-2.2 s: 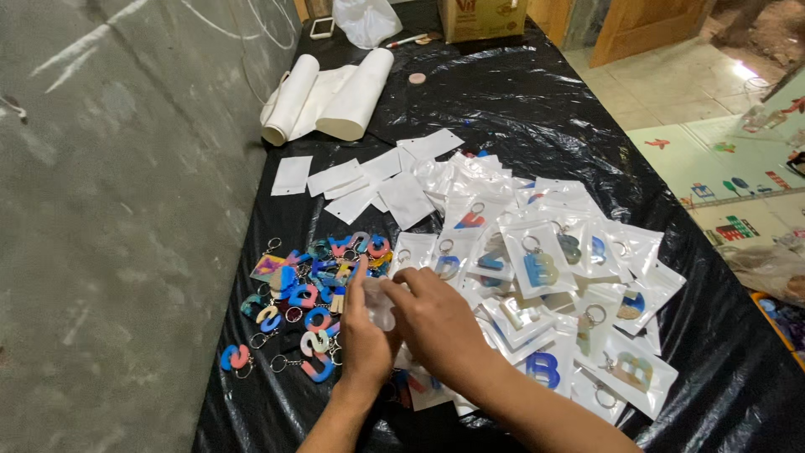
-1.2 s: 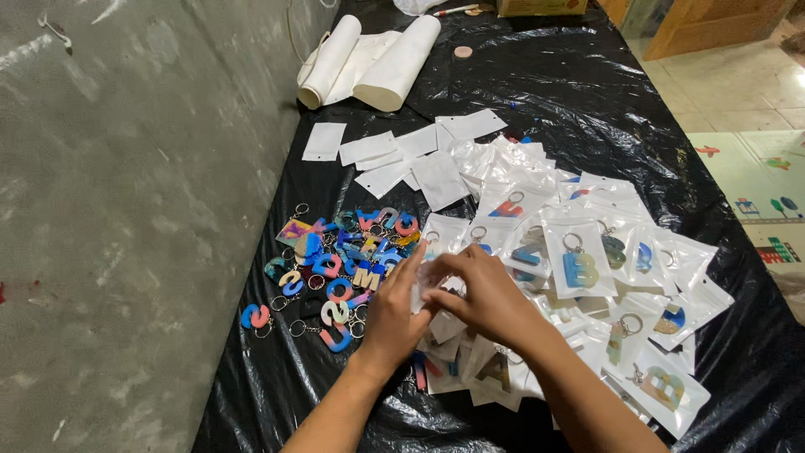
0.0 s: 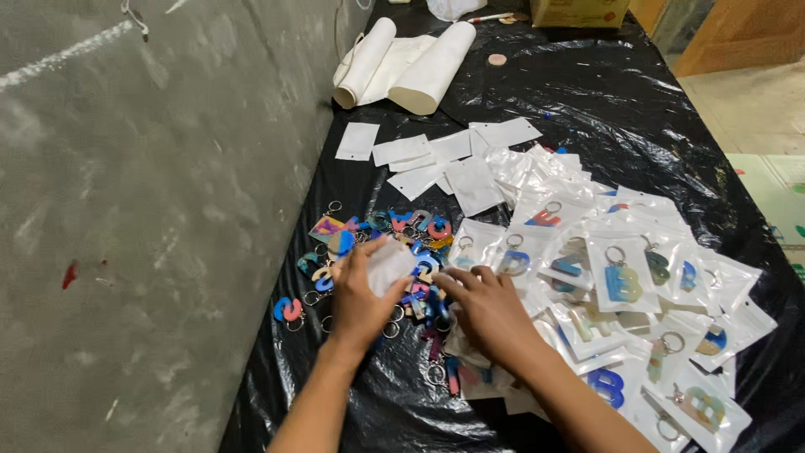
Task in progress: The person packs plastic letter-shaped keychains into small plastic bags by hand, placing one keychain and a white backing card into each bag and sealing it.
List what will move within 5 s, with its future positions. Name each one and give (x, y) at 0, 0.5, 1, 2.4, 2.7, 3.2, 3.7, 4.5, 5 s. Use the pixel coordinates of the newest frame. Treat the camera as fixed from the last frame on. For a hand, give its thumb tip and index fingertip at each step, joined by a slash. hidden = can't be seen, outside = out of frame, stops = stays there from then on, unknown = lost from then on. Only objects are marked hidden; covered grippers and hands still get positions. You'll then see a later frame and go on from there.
small white zip bag: (390, 267) (385, 268) (384, 267) (503, 307) (528, 312) (526, 327) (531, 325) (525, 327) (524, 329)
blue letter K keychain: hidden hidden hidden (567, 280) (572, 299) (557, 325) (549, 317) (519, 324) (513, 331)
left hand: (409, 287)/(384, 250) (409, 287)/(377, 245) (408, 283)/(375, 242) (520, 334)/(502, 274) (548, 341)/(532, 280) (543, 361)/(540, 295) (551, 359)/(542, 287) (547, 349)/(536, 282) (549, 359)/(545, 288)
right hand: (458, 310)/(436, 279) (453, 296)/(441, 275) (433, 295)/(427, 282) (585, 304)/(579, 294) (593, 287)/(599, 317) (571, 308)/(585, 333) (565, 300)/(569, 324) (553, 320)/(529, 310) (553, 330)/(527, 324)

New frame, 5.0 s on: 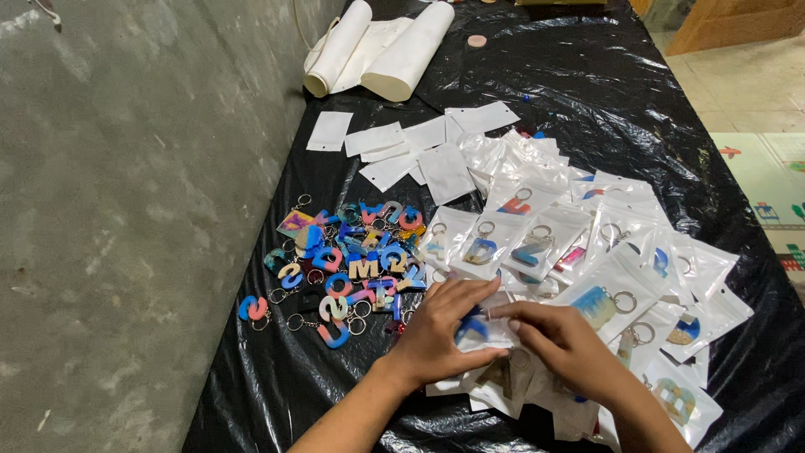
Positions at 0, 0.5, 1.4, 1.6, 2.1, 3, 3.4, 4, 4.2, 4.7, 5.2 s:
small white zip bag: (483, 323) (483, 325) (486, 328) (489, 330) (484, 336) (492, 286) (582, 238) (572, 235) stops
blue letter K keychain: (472, 326) (463, 331) (482, 344) (485, 349) (482, 354) (496, 296) (580, 245) (572, 240) stops
small white zip bag: (447, 172) (447, 172) (447, 172) (447, 172) (447, 172) (447, 172) (447, 172) (447, 172) (447, 172) (421, 211) (447, 300)
left hand: (507, 354)/(502, 281) (500, 356)/(500, 282) (474, 293)/(472, 301) (482, 301)/(486, 296) (453, 305)/(448, 288) (414, 274)/(437, 271) (503, 425)/(539, 389) (503, 390)/(509, 360) (472, 315)/(475, 311) (404, 256)/(378, 229) (431, 276)/(446, 264)
right hand: (513, 324)/(488, 318) (515, 325)/(479, 321) (494, 308)/(504, 288) (492, 307)/(487, 308) (514, 296)/(507, 329) (502, 311)/(521, 271) (583, 244)/(593, 228) (476, 201)/(473, 191) (461, 202)/(446, 191) (439, 229)/(434, 224) (446, 332)/(426, 324)

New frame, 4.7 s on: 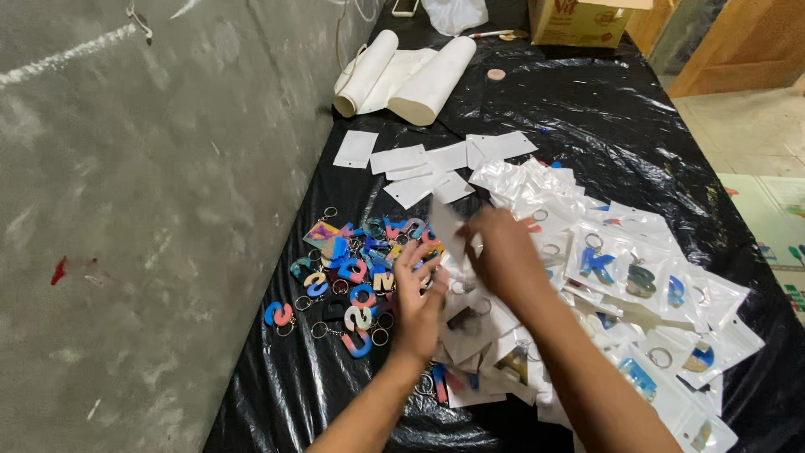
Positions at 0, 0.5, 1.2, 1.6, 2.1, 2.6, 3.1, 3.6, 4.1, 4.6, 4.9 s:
small white zip bag: (450, 230) (477, 316) (490, 315) (488, 314) (484, 312) (483, 312) (403, 328) (286, 303) (339, 302) (461, 308) (481, 311)
black letter D keychain: (333, 311) (333, 311) (333, 311) (333, 311) (333, 311) (333, 311) (333, 311) (374, 303) (427, 294) (509, 287) (511, 303)
left hand: (444, 270)/(415, 243) (463, 291)/(477, 281) (513, 350)/(492, 273) (513, 345)/(490, 274) (501, 338)/(483, 271) (496, 335)/(482, 268) (417, 349)/(409, 310) (312, 312)/(279, 277) (361, 320)/(336, 277) (488, 339)/(474, 280) (506, 342)/(498, 282)
right hand: (469, 247)/(465, 243) (483, 345)/(464, 335) (503, 307)/(508, 311) (518, 294)/(514, 285) (499, 303)/(489, 309) (492, 303)/(470, 296) (411, 329)/(420, 342) (334, 318)/(324, 304) (436, 299)/(427, 269) (529, 289)/(533, 270) (527, 300)/(541, 271)

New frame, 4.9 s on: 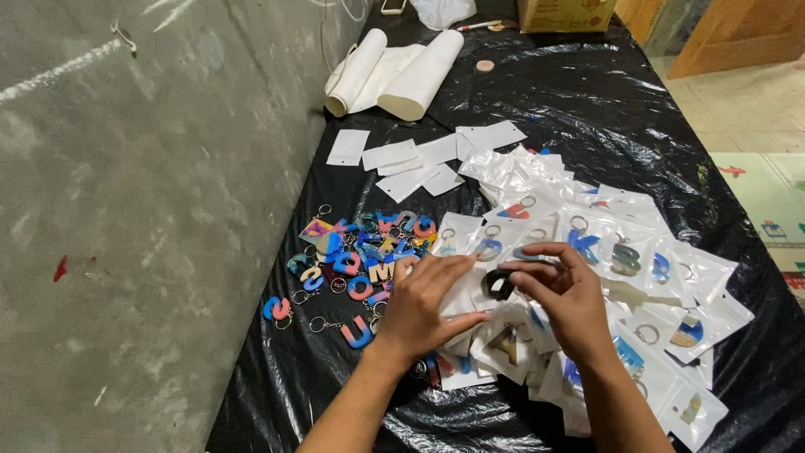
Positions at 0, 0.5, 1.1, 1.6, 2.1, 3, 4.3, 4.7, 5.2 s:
small white zip bag: (468, 293) (456, 292) (461, 302) (463, 311) (467, 313) (456, 316) (469, 325) (468, 328) (501, 297)
black letter D keychain: (497, 284) (474, 280) (475, 295) (481, 306) hidden hidden (472, 348) (467, 350) (500, 316)
left hand: (489, 320)/(479, 263) (487, 309)/(462, 257) (489, 323)/(467, 261) (482, 335)/(478, 274) (483, 332)/(481, 280) (474, 324)/(480, 272) (461, 289)/(472, 285) (443, 291)/(457, 308) (423, 273)/(437, 272)
right hand: (509, 279)/(523, 250) (491, 291)/(491, 281) (492, 292)/(481, 281) (498, 299)/(491, 293) (486, 297)/(475, 276) (463, 322)/(453, 277) (481, 291)/(477, 288) (491, 290)/(483, 310) (517, 282)/(527, 244)

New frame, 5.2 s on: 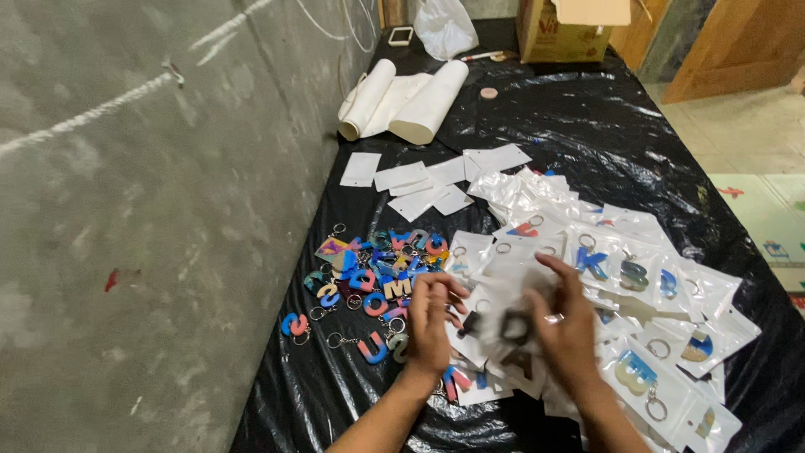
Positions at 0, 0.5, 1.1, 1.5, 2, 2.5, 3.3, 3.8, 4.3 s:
small white zip bag: (516, 308) (537, 293) (523, 275) stops
black letter D keychain: (514, 327) hidden hidden hidden (520, 284) stops
small white zip bag: (414, 204) (414, 204) (414, 204) (414, 204) (407, 203) (430, 218) (436, 280) (450, 327) (463, 314)
left hand: (441, 286)/(453, 285) (366, 261)/(374, 255) (397, 290)/(400, 293) (451, 373)/(470, 336) (427, 318)/(441, 303) (421, 303)/(431, 293) (413, 284)/(406, 270) (446, 315)/(451, 295) (480, 341)/(461, 275)
right hand: (530, 294)/(538, 258) (554, 295)/(551, 271) (530, 260)/(527, 247) (472, 228)/(459, 217) (428, 234)/(416, 204) (454, 235)/(429, 206) (445, 282)/(449, 262) (475, 318)/(476, 326) (474, 312)/(484, 325)

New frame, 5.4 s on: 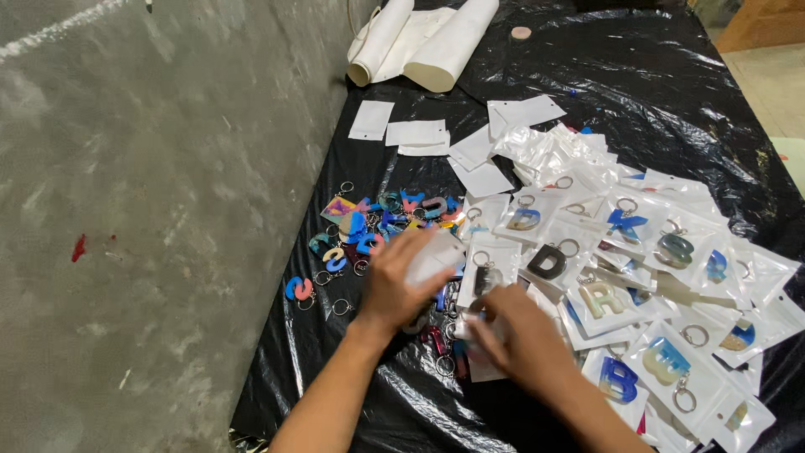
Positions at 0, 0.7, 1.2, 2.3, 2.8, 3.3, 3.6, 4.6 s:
small white zip bag: (434, 258) (418, 253) (420, 255) (457, 278) (458, 282) (462, 288) stops
pale translucent letter keychain: hidden hidden (457, 306) (518, 276) (523, 272) (521, 274) (516, 272) (504, 286)
left hand: (457, 275)/(435, 229) (443, 264)/(417, 220) (445, 267)/(419, 220) (477, 299)/(458, 244) (480, 302)/(462, 248) (483, 309)/(469, 256) (484, 310)/(471, 255) (486, 315)/(471, 258)
right hand: (472, 323)/(479, 314) (414, 357)/(411, 336) (446, 318)/(454, 297) (514, 294)/(517, 256) (525, 290)/(534, 260) (529, 292)/(524, 256) (520, 293)/(528, 268) (519, 294)/(518, 280)

